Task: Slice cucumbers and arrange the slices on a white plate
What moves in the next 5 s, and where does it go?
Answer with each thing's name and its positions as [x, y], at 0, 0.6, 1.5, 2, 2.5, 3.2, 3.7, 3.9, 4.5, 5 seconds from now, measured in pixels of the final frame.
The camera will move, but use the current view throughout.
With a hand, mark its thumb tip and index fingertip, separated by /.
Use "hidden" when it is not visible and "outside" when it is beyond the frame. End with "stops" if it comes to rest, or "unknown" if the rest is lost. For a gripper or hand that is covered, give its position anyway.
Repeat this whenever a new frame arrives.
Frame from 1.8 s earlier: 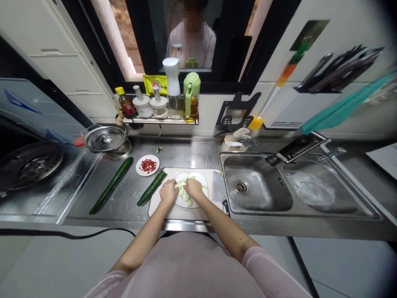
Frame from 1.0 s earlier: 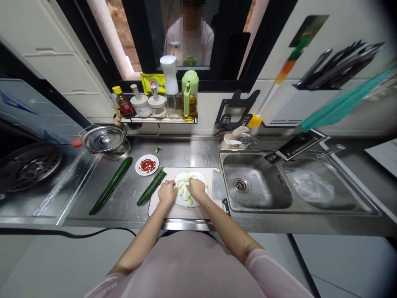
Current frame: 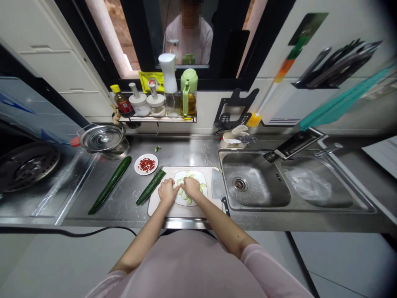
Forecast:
left hand: [178, 186]/[174, 184] [166, 178]/[165, 177] [178, 194]/[178, 192] [176, 194]/[177, 193] [175, 194]/[175, 192] [170, 189]/[170, 186] [136, 171]/[133, 170] [127, 168]/[123, 166] [154, 160]/[153, 160] [150, 158]/[150, 160]
right hand: [182, 184]/[185, 183] [207, 173]/[208, 177] [203, 194]/[199, 188] [202, 194]/[199, 190] [201, 194]/[199, 190] [202, 190]/[200, 185] [216, 185]/[214, 182] [216, 188]/[216, 185] [214, 188]/[215, 187] [212, 186]/[212, 185]

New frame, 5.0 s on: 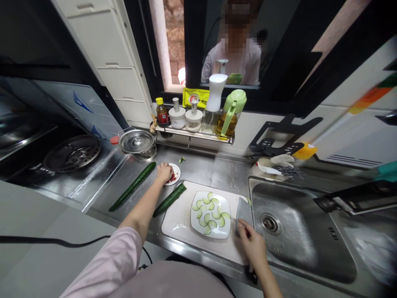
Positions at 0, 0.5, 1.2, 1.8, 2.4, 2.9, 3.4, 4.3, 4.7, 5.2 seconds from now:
small red chili piece: hidden hidden hidden [172, 174] [202, 195] [199, 192] [166, 174] [213, 197] [211, 201] [211, 201]
left hand: [173, 170]/[172, 172] [171, 170]/[170, 170] [169, 168]/[169, 167] [173, 169]/[171, 167] [203, 195]/[199, 190] [197, 189]/[193, 186] [168, 173]/[166, 170] [210, 197]/[210, 197] [209, 200]/[209, 201] [210, 200]/[209, 202]
right hand: [239, 224]/[237, 221] [235, 225]/[232, 221] [233, 229]/[231, 224] [224, 221]/[220, 217] [207, 202]/[205, 200] [209, 202]/[207, 204] [218, 204]/[216, 207] [215, 199]/[214, 200] [213, 201]/[213, 202] [213, 201]/[212, 202]

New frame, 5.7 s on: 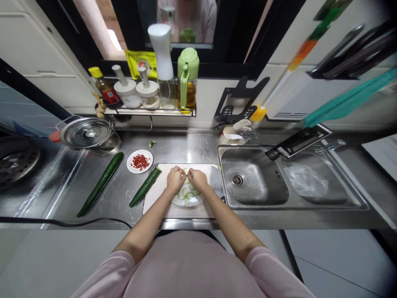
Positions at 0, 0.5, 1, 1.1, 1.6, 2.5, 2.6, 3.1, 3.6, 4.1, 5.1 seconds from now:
small red chili piece: hidden hidden hidden hidden hidden hidden hidden [141, 152] [181, 165] [194, 187] [190, 181]
left hand: [185, 175]/[185, 176] [185, 174]/[185, 176] [178, 172]/[179, 171] [175, 172]/[175, 170] [168, 187]/[169, 185] [144, 157]/[146, 157] [146, 157]/[147, 157] [148, 158]/[150, 158] [178, 164]/[178, 164] [195, 187]/[193, 187] [189, 183]/[189, 182]
right hand: [189, 174]/[189, 174] [189, 173]/[190, 173] [194, 172]/[194, 172] [198, 173]/[197, 173] [215, 188]/[214, 189] [215, 188]/[215, 189] [214, 188]/[214, 190] [215, 188]/[214, 189] [203, 184]/[204, 186] [196, 188]/[196, 191] [201, 185]/[200, 186]

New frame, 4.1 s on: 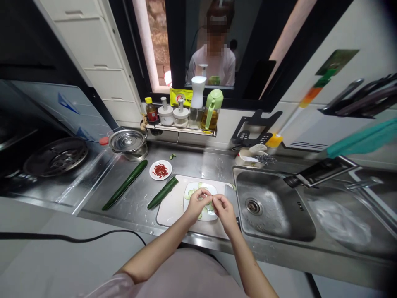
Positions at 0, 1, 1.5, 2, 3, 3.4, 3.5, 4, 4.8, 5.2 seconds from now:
left hand: [212, 197]/[209, 196] [205, 194]/[205, 193] [203, 198]/[204, 197] [204, 196]/[204, 196] [209, 199]/[208, 199] stops

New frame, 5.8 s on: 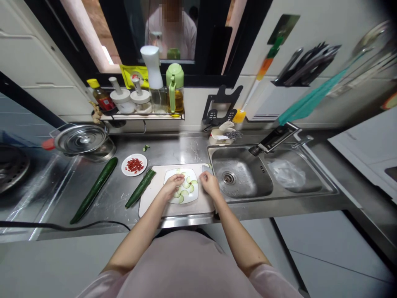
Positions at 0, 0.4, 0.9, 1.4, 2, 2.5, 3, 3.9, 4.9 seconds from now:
small red chili piece: hidden hidden hidden hidden hidden hidden [165, 167] [179, 180] [173, 191]
left hand: [185, 179]/[184, 178] [161, 174]/[159, 175] [134, 165]/[134, 164] [142, 163]/[143, 163] [141, 164]/[143, 166] unknown
right hand: [201, 176]/[200, 177] [205, 181]/[205, 183] [207, 180]/[207, 182] [208, 182]/[208, 184] [206, 183]/[206, 185] [204, 185]/[204, 187] [188, 179]/[188, 181] [184, 181]/[183, 183] [184, 193]/[184, 195]

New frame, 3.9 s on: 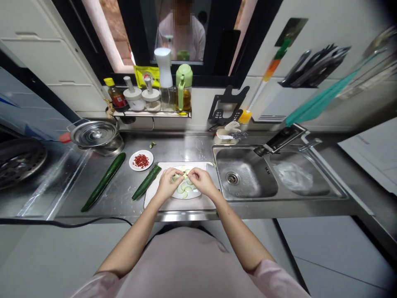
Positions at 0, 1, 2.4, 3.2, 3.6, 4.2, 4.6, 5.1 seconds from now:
small red chili piece: [185, 174] [178, 186] [184, 188] stops
left hand: [183, 177]/[182, 176] [177, 188]/[177, 188] [183, 188]/[183, 188] [182, 187]/[182, 188] [177, 185]/[177, 186] [170, 174]/[170, 174] [135, 160]/[135, 159] [142, 165]/[141, 166]
right hand: [190, 176]/[189, 178] [188, 189]/[188, 191] [187, 188]/[187, 188] [187, 187]/[187, 188] [200, 181]/[199, 182] [207, 180]/[207, 182] [206, 178]/[206, 181] [205, 178]/[205, 180]

